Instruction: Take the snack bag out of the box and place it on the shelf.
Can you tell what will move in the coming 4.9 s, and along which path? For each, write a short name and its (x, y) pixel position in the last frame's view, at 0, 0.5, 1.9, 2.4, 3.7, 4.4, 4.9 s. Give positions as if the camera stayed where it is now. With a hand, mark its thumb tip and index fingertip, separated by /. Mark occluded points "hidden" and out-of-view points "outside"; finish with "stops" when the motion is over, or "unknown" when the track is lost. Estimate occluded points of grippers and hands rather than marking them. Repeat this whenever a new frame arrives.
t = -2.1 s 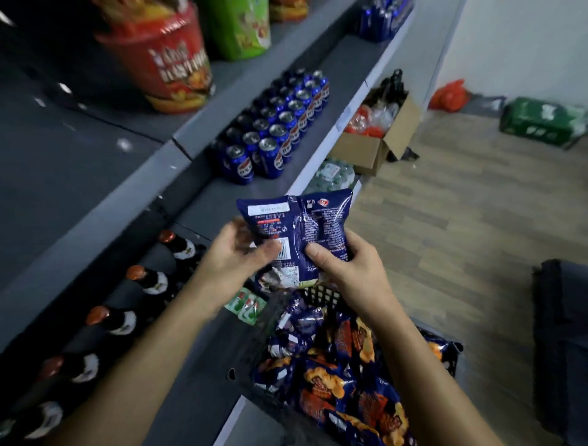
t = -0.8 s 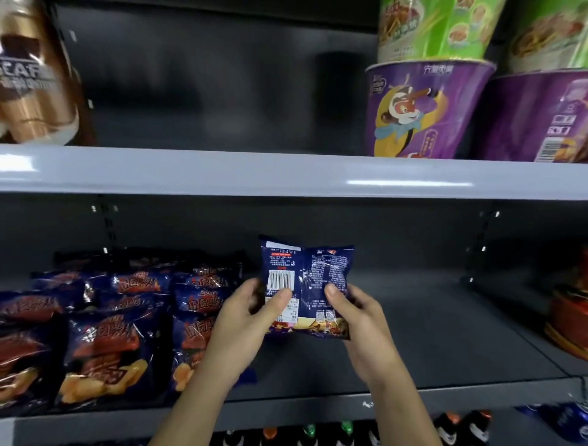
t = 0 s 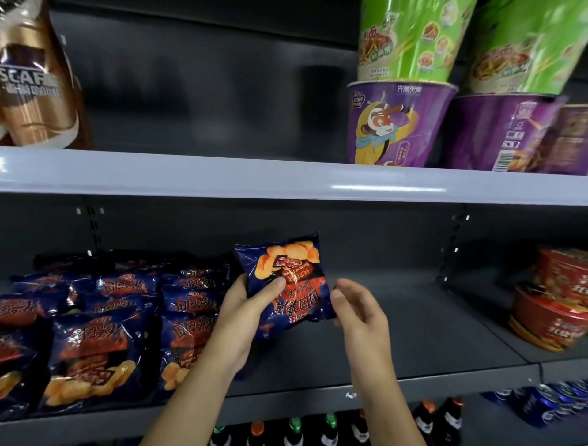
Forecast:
dark blue chip bag: (287, 283) (293, 287) (289, 284) (260, 281) (245, 278) stops
left hand: (285, 280)/(278, 263) (278, 278)/(275, 264) (290, 303)/(268, 285) (266, 301)/(250, 286) (418, 345)/(425, 350) outside outside
right hand: (332, 292)/(332, 281) (317, 303)/(329, 287) (299, 295)/(302, 282) (272, 285)/(279, 278) (444, 320)/(446, 314) outside outside

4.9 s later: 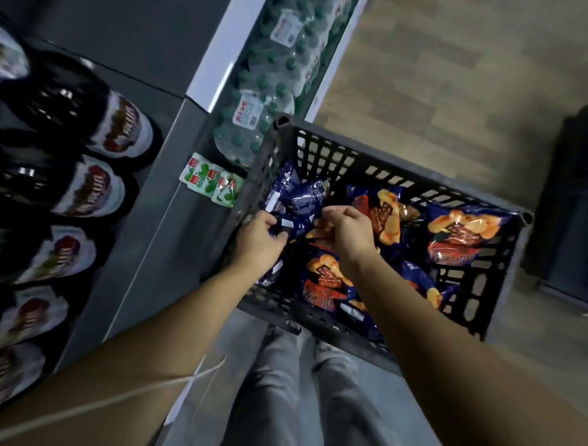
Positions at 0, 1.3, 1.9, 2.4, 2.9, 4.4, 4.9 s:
dark blue chip bag: (288, 225) (359, 30) hidden hidden hidden hidden hidden
left hand: (285, 233)/(276, 223) outside unknown
right hand: (326, 215)/(323, 214) (390, 37)/(385, 37) unknown

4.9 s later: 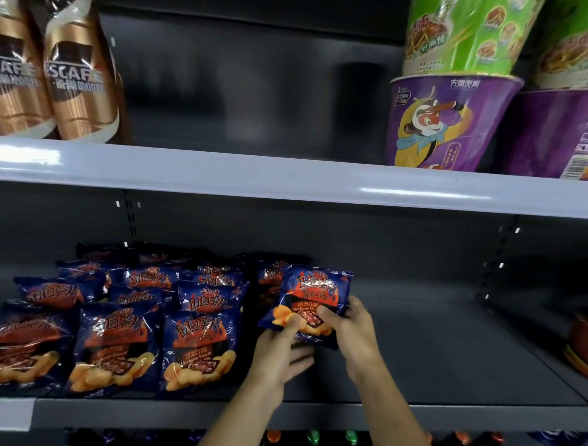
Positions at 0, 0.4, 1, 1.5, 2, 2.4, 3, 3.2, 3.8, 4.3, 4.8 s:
dark blue chip bag: (310, 302) (286, 296) (278, 291) stops
left hand: (303, 318)/(300, 319) (286, 329)/(283, 320) (289, 332)/(291, 328) (415, 347)/(420, 349) outside outside outside outside outside outside outside
right hand: (320, 311)/(326, 296) (298, 305)/(301, 289) (317, 297)/(319, 291) (463, 328)/(465, 326) outside outside outside outside outside outside outside

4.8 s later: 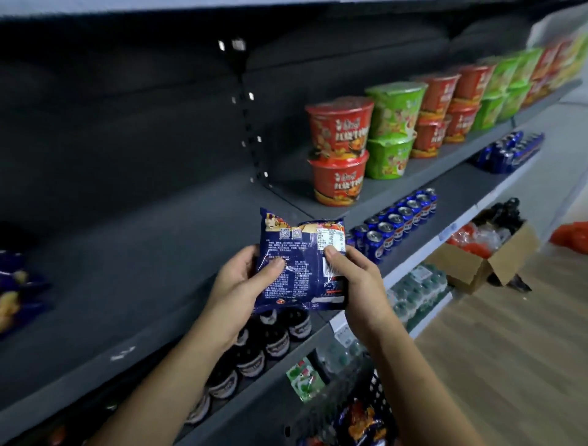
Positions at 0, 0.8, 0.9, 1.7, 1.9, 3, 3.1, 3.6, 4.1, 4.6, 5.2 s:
dark blue chip bag: (302, 262) outside outside outside outside outside outside outside stops
left hand: (284, 263)/(284, 251) outside outside outside outside outside outside (121, 291)/(117, 290) (353, 391)/(350, 397) outside outside/(373, 437)
right hand: (324, 251)/(317, 251) outside outside outside outside outside/(2, 292) (12, 298)/(23, 282) (178, 242)/(166, 239) (401, 340)/(397, 339) (406, 444)/(399, 443) outside

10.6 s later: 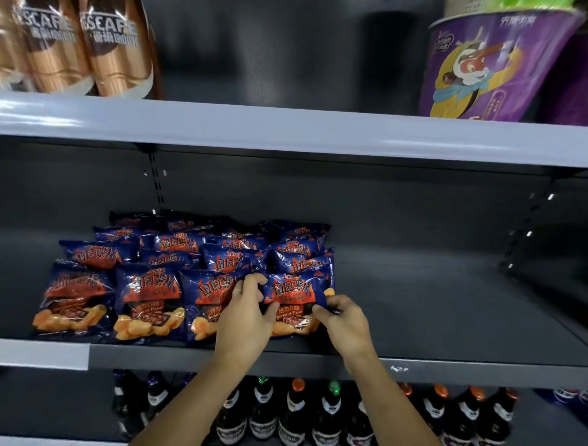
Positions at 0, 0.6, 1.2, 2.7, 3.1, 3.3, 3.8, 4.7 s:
dark blue chip bag: (296, 302) (288, 292) stops
dark blue chip bag: hidden hidden outside outside outside outside outside (423, 270)
left hand: (278, 300)/(265, 279) (361, 311)/(358, 314) outside outside outside outside (574, 372)/(551, 345) (386, 269)/(358, 239)
right hand: (315, 304)/(319, 304) (407, 313)/(401, 310) outside outside outside outside outside (426, 255)/(419, 253)

